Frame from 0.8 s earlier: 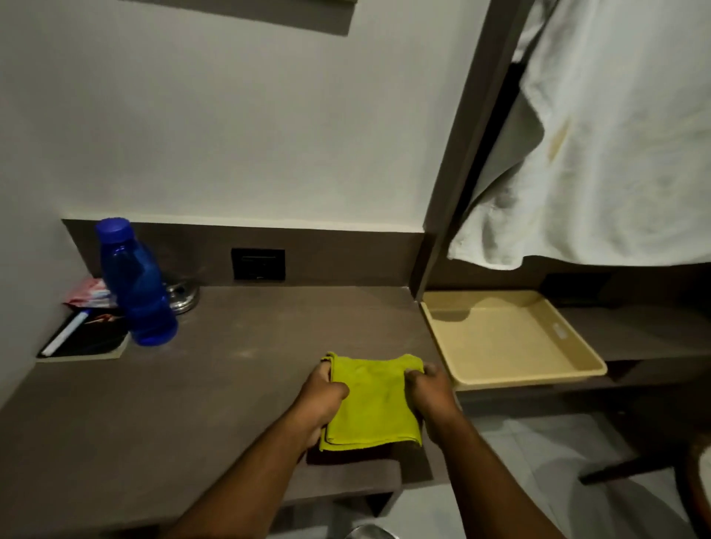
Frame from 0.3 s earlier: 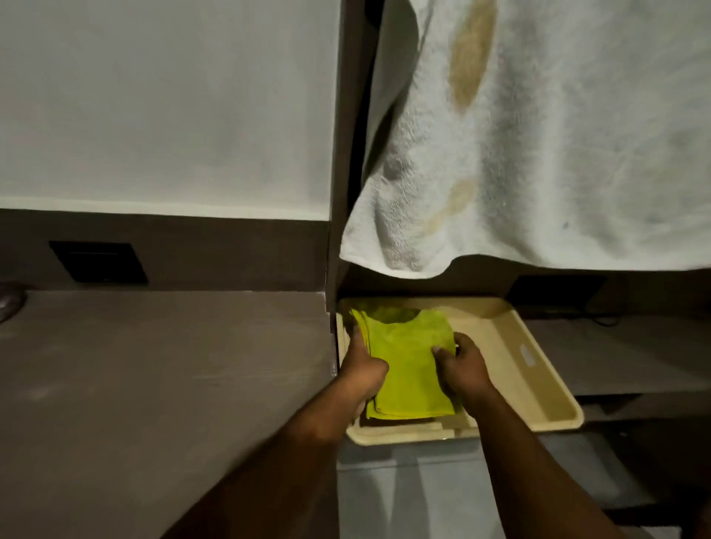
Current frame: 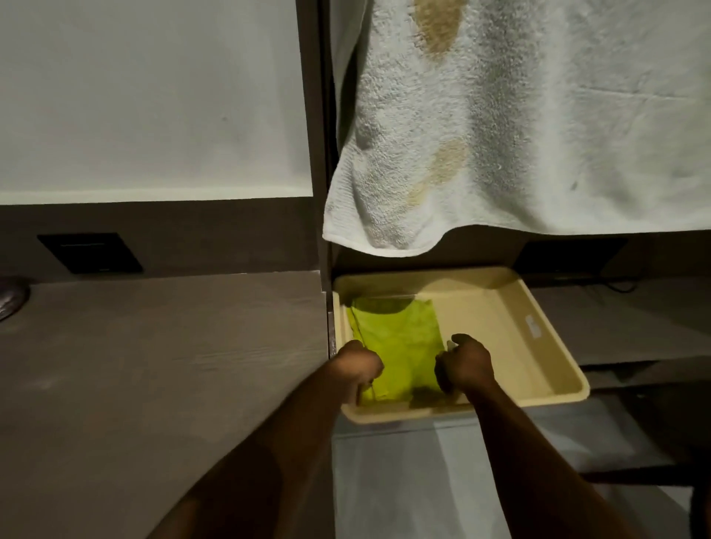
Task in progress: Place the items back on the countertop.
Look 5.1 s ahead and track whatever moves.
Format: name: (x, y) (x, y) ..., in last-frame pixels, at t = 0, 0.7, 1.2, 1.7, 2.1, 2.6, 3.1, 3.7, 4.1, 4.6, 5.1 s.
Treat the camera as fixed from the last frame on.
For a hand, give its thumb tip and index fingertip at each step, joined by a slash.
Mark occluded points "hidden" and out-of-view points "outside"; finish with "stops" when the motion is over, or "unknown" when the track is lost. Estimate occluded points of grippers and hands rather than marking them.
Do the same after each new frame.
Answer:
yellow-green folded rag: (398, 347) (411, 337) stops
blue plastic water bottle: outside outside outside outside (208, 296) (219, 293) (192, 316) stops
left hand: (379, 370)/(376, 363) outside outside (6, 355)/(27, 301) (219, 340)/(220, 281) (213, 336)/(222, 290) outside outside outside outside outside
right hand: (439, 356)/(452, 344) outside outside outside (148, 247)/(189, 218) (165, 248)/(217, 218) outside outside outside outside outside

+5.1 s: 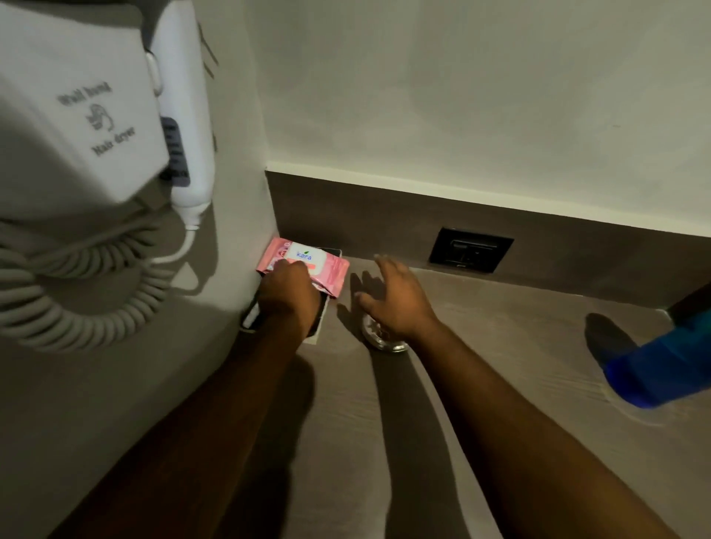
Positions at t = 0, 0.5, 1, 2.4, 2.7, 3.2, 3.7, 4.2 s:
pink wet wipes pack: (304, 264) (302, 265) (481, 330) (491, 344) stops
white marker with blue cap: (252, 315) (270, 281) (369, 406) (378, 482) stops
black paperback book: (311, 310) (311, 310) (311, 310) (297, 290) (298, 287) (407, 319) (591, 499) (609, 511)
left hand: (306, 286)/(294, 273) (263, 295)/(260, 295) (371, 427)/(361, 431) (265, 339)/(263, 326) (254, 332)/(255, 316) (354, 376)/(349, 363) outside/(526, 528) outside
right hand: (357, 297)/(377, 254) (295, 282)/(310, 241) (484, 358)/(495, 300) (303, 306)/(318, 309) (303, 296)/(306, 299) (441, 348)/(444, 361) outside outside/(657, 535)

